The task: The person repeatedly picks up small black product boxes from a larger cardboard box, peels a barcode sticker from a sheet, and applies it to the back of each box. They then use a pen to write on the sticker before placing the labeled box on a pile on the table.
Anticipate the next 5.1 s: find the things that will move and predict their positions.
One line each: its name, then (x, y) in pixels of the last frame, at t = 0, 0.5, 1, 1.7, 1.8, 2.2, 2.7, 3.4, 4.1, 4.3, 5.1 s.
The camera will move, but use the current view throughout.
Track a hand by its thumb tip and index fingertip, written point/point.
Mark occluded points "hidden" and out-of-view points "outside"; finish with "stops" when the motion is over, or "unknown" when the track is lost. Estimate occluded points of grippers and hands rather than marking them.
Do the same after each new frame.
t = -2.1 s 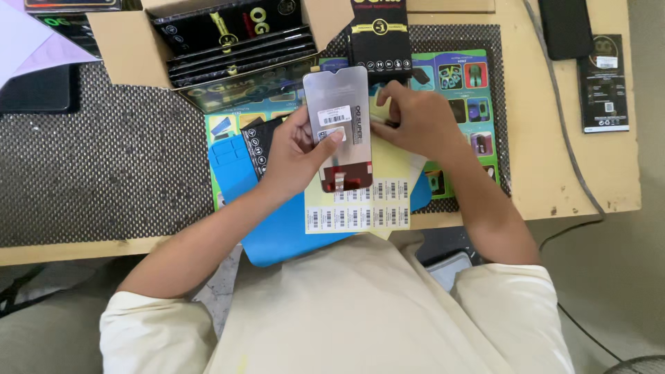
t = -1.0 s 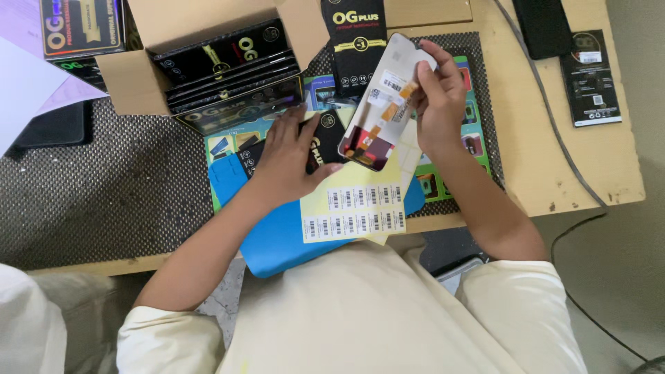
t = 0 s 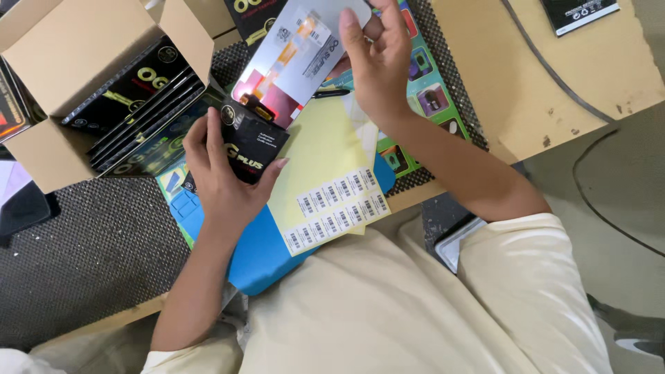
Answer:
black OG Plus package: (239, 151) (229, 160) (231, 154) (88, 176) (96, 174) (114, 136) (106, 123) (125, 113) hidden hidden hidden
black OG Plus package: (260, 16) (260, 16) (260, 16) (260, 16) (260, 16) (260, 16) (260, 16) (260, 16) (233, 39) (174, 185) (219, 167)
blank yellow backing sheet: hidden hidden hidden outside outside outside (146, 43) (271, 23) (274, 46) stops
left hand: (284, 158)/(214, 112) (270, 159)/(207, 122) (235, 166)/(195, 125) (26, 230)/(1, 247) (46, 221)/(17, 239) (62, 173)/(74, 158) (80, 172)/(66, 127) (151, 124)/(138, 113) (233, 186)/(172, 128) (244, 223)/(156, 143) (265, 171)/(255, 130)
right hand: (349, 20)/outside (268, 137)/(257, 106) (274, 131)/(262, 101) (293, 51)/(279, 32) (310, 52)/(284, 28) (276, 97)/(287, 25) (307, 41)/(304, 10) (320, 43)/(319, 14) (316, 79)/(320, 57) (265, 192)/(251, 186) (286, 143)/(280, 143)

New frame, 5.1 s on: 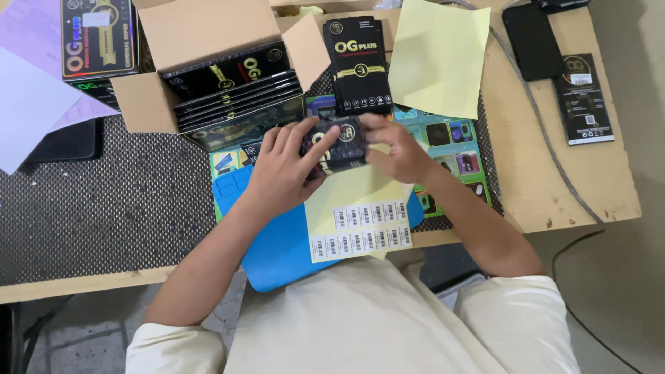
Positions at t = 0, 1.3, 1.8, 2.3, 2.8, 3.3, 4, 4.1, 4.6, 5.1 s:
black OG Plus package: (310, 149) (296, 144) stops
phone screen with silver back and orange cable: hidden (328, 115) (349, 93) (349, 96) (346, 97) (373, 78) (404, 62) (403, 63) (371, 79) (363, 88)
left hand: (322, 171)/(339, 131) (343, 183)/(318, 127) (336, 166)/(345, 178) (332, 173)/(350, 173) (339, 173)/(338, 163) (335, 165)/(348, 159) (347, 186)/(343, 164) (349, 191)/(349, 177) (339, 206)/(342, 190) (342, 202)/(343, 188)
right hand: (355, 152)/(349, 150) (350, 161)/(340, 157) (358, 145)/(348, 140) (359, 147)/(350, 141) (349, 154)/(343, 149) (373, 127)/(369, 120) (403, 98)/(400, 91) (403, 99)/(400, 90) (373, 120)/(370, 117) (368, 133)/(363, 129)

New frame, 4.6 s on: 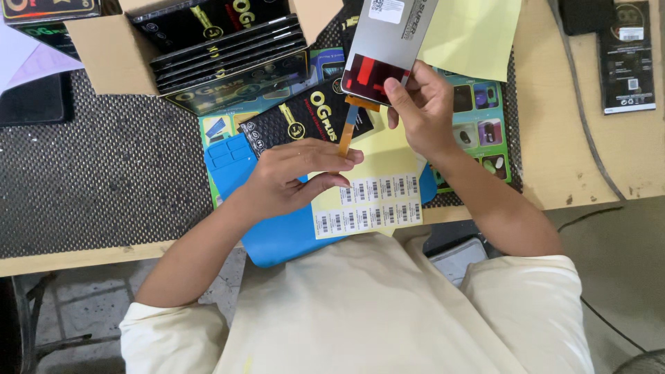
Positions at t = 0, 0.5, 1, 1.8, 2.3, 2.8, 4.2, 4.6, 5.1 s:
phone screen with silver back and orange cable: (390, 29) (378, 40) (377, 69) (333, 141) (372, 102) (341, 70) (325, 43) (333, 45) (311, 39)
clear printed protective film: hidden hidden hidden hidden hidden (341, 70) (364, 117) (326, 134) (307, 139)
left hand: (347, 185)/(350, 168) (350, 180)/(352, 165) (350, 157)/(361, 175) (343, 202)/(337, 170) (327, 142)/(343, 136) (287, 109)/(290, 78) (299, 124)/(272, 69) (299, 134)/(272, 77) (283, 122)/(259, 77)
right hand: (388, 81)/(383, 77) (381, 97)/(374, 91) (386, 145)/(369, 130) (365, 173)/(345, 172) (382, 134)/(362, 92) (420, 56)/(420, 47) (453, 86)/(452, 83) (404, 131)/(412, 126) (375, 158)/(377, 158)

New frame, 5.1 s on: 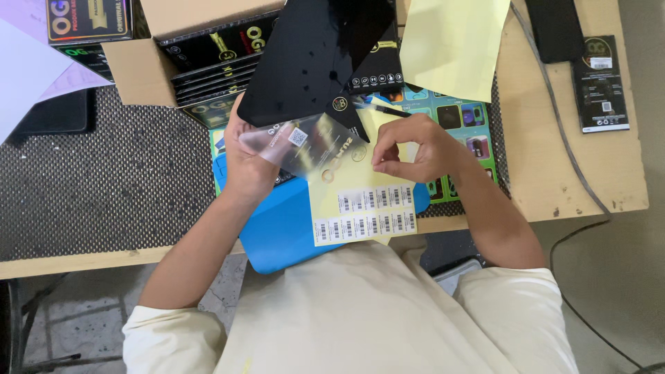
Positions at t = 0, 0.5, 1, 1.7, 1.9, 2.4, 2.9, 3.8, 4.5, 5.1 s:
phone screen with silver back and orange cable: (315, 60) (325, 57) (361, 139) (364, 136) (362, 131) (355, 109) (339, 99) (343, 99) (379, 145) (307, 99)
clear printed protective film: (310, 148) (349, 117) (365, 126) (363, 123) (365, 122) (365, 105) (339, 99) (343, 99) hidden hidden
left hand: (288, 131)/(268, 92) (306, 133)/(272, 75) (322, 153)/(338, 128) (306, 123)/(326, 133) (309, 124)/(310, 147) (301, 121)/(322, 117) (292, 118)/(317, 104) (298, 129)/(318, 109) (332, 165)/(352, 136) (297, 130)/(301, 112)
right hand: (371, 166)/(373, 166) (423, 99)/(425, 101) (412, 86)/(415, 87) (427, 93)/(429, 98) (429, 89)/(429, 91) (425, 82)/(427, 84) (357, 142)/(346, 121) (391, 94)/(383, 61) (410, 130)/(415, 121) (356, 164)/(353, 162)

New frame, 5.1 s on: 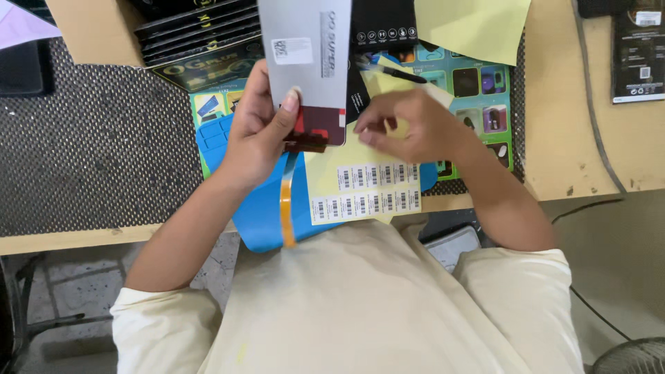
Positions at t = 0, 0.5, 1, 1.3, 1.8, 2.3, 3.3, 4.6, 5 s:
phone screen with silver back and orange cable: (306, 57) (306, 63) (310, 63) (314, 66) (336, 73) (355, 83) (297, 77) (322, 97) (322, 99)
small white barcode sticker: (345, 178) (345, 178) (345, 178) (348, 181) (362, 121) (342, 112) (293, 103) (335, 121) (335, 123)
black and clear pen: (393, 71) (393, 71) (393, 71) (393, 71) (393, 71) (393, 71) (393, 72) (415, 119) (411, 121)
left hand: (293, 96)/(298, 73) (307, 105)/(299, 67) (312, 103)/(304, 68) (315, 103)/(308, 72) (329, 121)/(330, 88) (345, 135)/(343, 107) (310, 97)/(295, 67) (347, 128)/(337, 94) (343, 127)/(344, 110)
right hand: (361, 136)/(357, 133) (345, 179)/(340, 168) (352, 183)/(348, 166) (358, 185)/(355, 179) (374, 120)/(381, 110) (349, 110)/(370, 109) (412, 83)/(402, 64) (354, 104)/(376, 123) (351, 105)/(373, 126)

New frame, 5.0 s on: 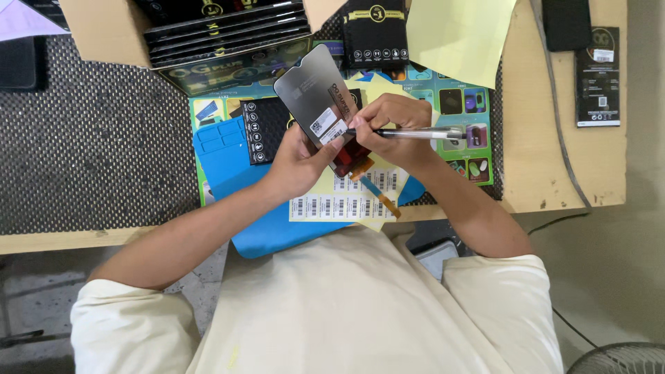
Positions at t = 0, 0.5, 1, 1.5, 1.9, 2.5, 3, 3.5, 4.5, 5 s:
black OG Plus package: (279, 128) (279, 128) (279, 128) (279, 128) (279, 128) (279, 128) (279, 128) (279, 128) (309, 99) (301, 99)
phone screen with silver back and orange cable: (322, 110) (322, 109) (324, 106) (325, 105) (323, 107) (322, 107) (325, 105) (347, 114) (418, 28) hidden
small white barcode sticker: (334, 133) (333, 132) (335, 130) (336, 129) (334, 131) (333, 130) (334, 128) (340, 132) (405, 28) hidden
black and clear pen: (407, 133) (409, 135) (410, 136) (412, 136) (411, 136) (413, 134) (424, 124) (397, 76) (430, 107) (430, 107)
left hand: (341, 137)/(343, 121) (342, 135)/(343, 119) (340, 134)/(342, 120) (342, 135)/(343, 118) (341, 131)/(342, 116) (342, 138)/(345, 113) (334, 133)/(330, 105) (344, 138)/(337, 86) (346, 127)/(310, 57) (345, 125)/(320, 54)
right hand: (351, 116)/(371, 136) (353, 116)/(374, 136) (354, 115)/(375, 135) (356, 110)/(377, 134) (354, 113)/(377, 136) (355, 114)/(375, 135) (376, 104)/(394, 129) (380, 96)/(400, 80) (468, 35)/(489, 11) (354, 113)/(360, 85)

